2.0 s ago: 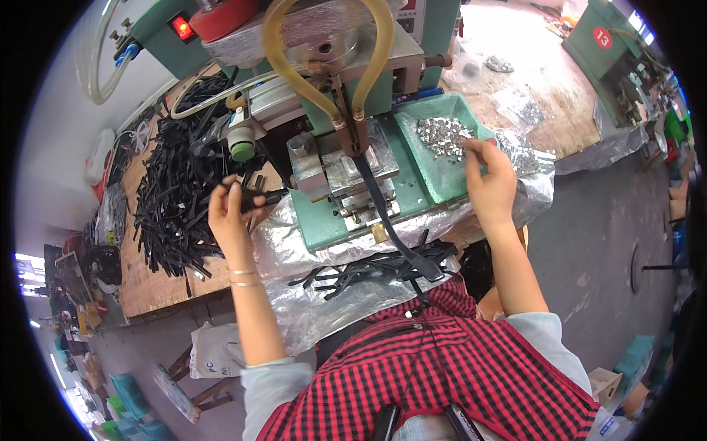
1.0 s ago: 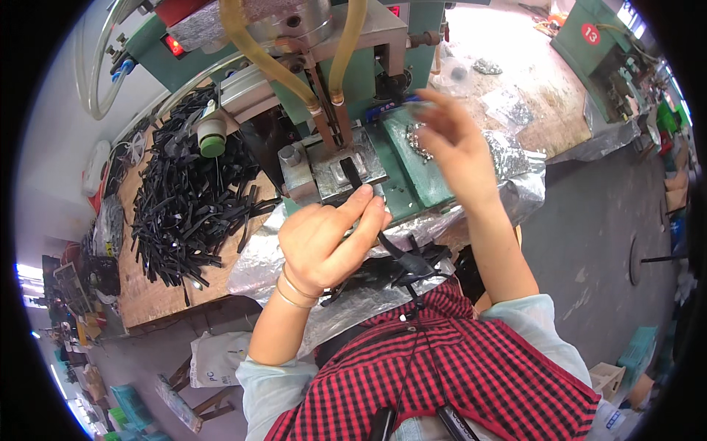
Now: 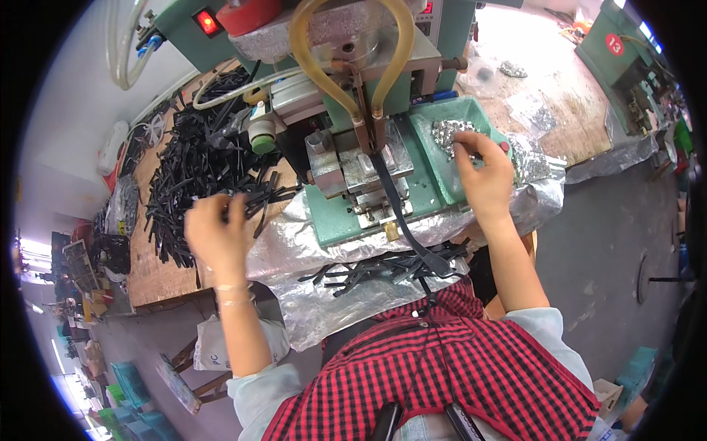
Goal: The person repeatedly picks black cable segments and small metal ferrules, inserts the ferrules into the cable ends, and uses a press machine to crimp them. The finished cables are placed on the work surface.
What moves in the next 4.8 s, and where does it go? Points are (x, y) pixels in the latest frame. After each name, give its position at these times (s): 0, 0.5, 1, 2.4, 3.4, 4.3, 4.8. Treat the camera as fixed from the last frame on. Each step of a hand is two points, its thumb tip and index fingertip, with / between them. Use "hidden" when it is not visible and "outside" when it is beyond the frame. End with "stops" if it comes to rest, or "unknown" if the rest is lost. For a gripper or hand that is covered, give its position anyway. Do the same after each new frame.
black strap: hidden (255, 194) (260, 195) (400, 223) (396, 217) (396, 217) hidden
black strap: hidden hidden hidden hidden (254, 192) (253, 188) (396, 223)
small metal ferrule: (455, 141) (498, 172) (380, 139) hidden hidden hidden hidden
small metal ferrule: hidden hidden hidden (462, 162) (490, 168) (363, 146) hidden
left hand: (240, 204)/(227, 207) (247, 199)/(241, 184) (261, 187)/(267, 190) (404, 207)/(405, 201) (249, 192)/(251, 193) (243, 189)/(251, 187) (408, 217)/(406, 212)
right hand: (460, 148)/(459, 140) (501, 178)/(502, 171) (385, 146)/(393, 122) (465, 165)/(470, 161) (493, 174)/(493, 167) (376, 152)/(390, 109) (486, 129)/(496, 100)

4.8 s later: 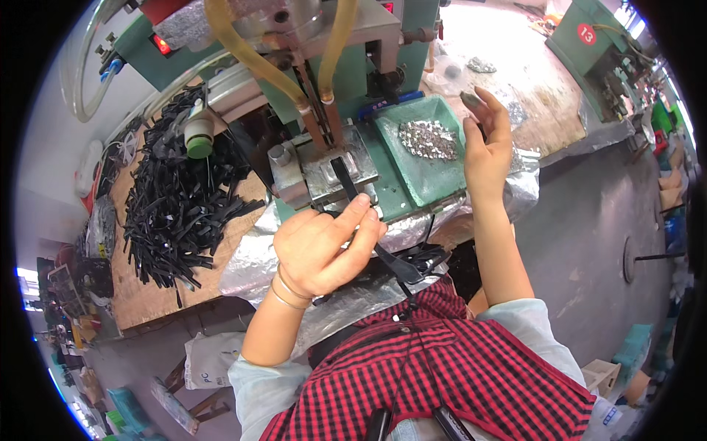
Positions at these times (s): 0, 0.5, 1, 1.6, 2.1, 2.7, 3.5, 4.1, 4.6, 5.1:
black strap: hidden hidden hidden (216, 195) (223, 202) (220, 223) (364, 230) (363, 224) stops
small metal ferrule: hidden hidden (455, 161) (457, 158) (342, 148) (325, 156) hidden hidden hidden hidden
small metal ferrule: hidden hidden hidden hidden hidden hidden hidden hidden (434, 150) (390, 153)
left hand: (377, 224)/(374, 220) (374, 235)/(372, 218) (206, 227)/(199, 215) (219, 197)/(218, 196) (213, 201)/(224, 199) (181, 235)/(199, 203) (369, 221)/(372, 220) (236, 273)/(235, 268) (229, 152)/(224, 154) (231, 165)/(224, 163)
right hand: (454, 127)/(464, 97) (445, 157)/(451, 155) (456, 166)/(458, 162) (462, 166)/(460, 158) (347, 154)/(364, 114) (334, 164)/(352, 108) (455, 144)/(457, 130) (451, 160)/(454, 156) (439, 154)/(439, 148) (404, 161)/(397, 153)

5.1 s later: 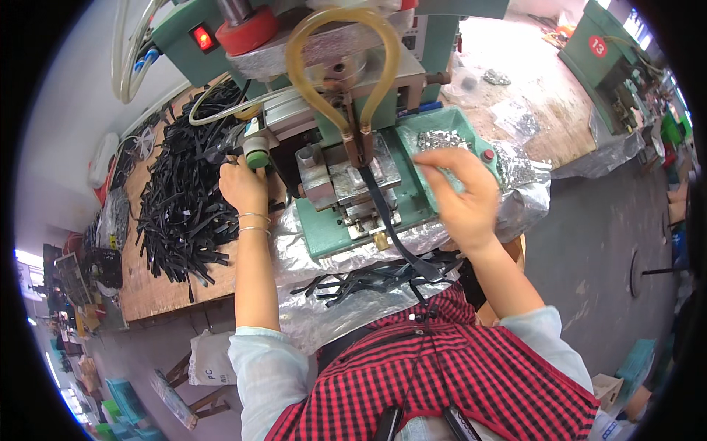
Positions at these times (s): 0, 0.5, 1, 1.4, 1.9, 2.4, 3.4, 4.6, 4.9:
black strap: (234, 161) (226, 216) (388, 228) (387, 225) (395, 226) (395, 226) hidden hidden hidden
black strap: hidden hidden hidden hidden hidden (211, 195) (263, 220) (386, 227) (386, 227)
small metal ferrule: (414, 160) (357, 157) hidden hidden hidden hidden hidden hidden hidden
small metal ferrule: hidden hidden hidden hidden (453, 156) (479, 177) (366, 166) hidden hidden
left hand: (253, 164)/(246, 162) (195, 203)/(228, 196) (373, 184)/(400, 205) (377, 183)/(402, 203) (223, 214)/(217, 209) (202, 184)/(197, 175) (259, 232)/(248, 226) (215, 238)/(210, 228) (242, 213)/(243, 202)
right hand: (427, 168)/(421, 160) (367, 164)/(380, 122) (463, 172)/(456, 160) (457, 183)/(462, 179) (457, 164)/(458, 156) (485, 184)/(484, 177) (366, 172)/(378, 121) (457, 164)/(456, 156) (456, 164)/(453, 158)

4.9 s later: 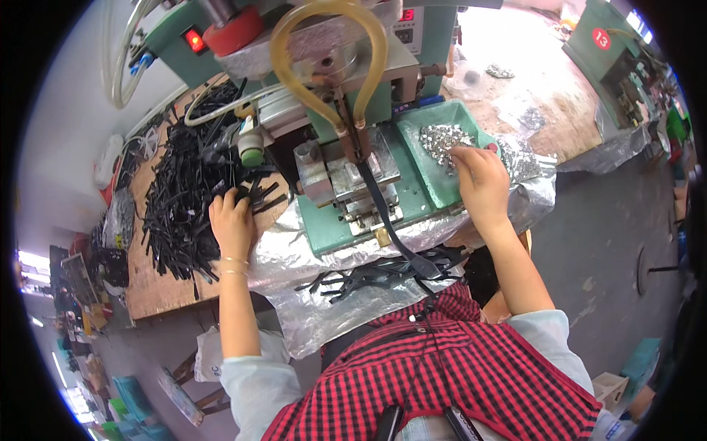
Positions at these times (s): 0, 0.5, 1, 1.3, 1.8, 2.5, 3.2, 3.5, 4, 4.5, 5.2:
black strap: hidden (247, 191) (247, 194) (339, 223) (391, 228) (388, 220) (388, 220) (388, 220) hidden hidden hidden
black strap: hidden hidden hidden hidden hidden hidden (248, 199) (259, 197) (375, 230) (387, 228) (385, 217)
small metal ferrule: (451, 152) (461, 171) (367, 148) hidden hidden hidden hidden hidden hidden hidden hidden
small metal ferrule: hidden hidden hidden hidden hidden (446, 155) (465, 169) (376, 145) hidden hidden hidden
left hand: (246, 207)/(246, 197) (247, 193)/(248, 193) (250, 190)/(255, 193) (356, 238)/(345, 236) (401, 221)/(397, 219) (259, 209)/(259, 205) (251, 198)/(254, 198) (257, 192)/(266, 193) (376, 228)/(383, 222) (388, 215)/(396, 206) (286, 193)/(279, 195)
right hand: (459, 158)/(457, 151) (467, 177)/(467, 169) (371, 154)/(385, 124) (375, 194)/(382, 115) (464, 172)/(467, 164) (453, 160)/(454, 154) (472, 177)/(470, 169) (381, 151)/(386, 132) (379, 181)/(382, 111) (455, 176)/(458, 169) (445, 164)/(445, 157)

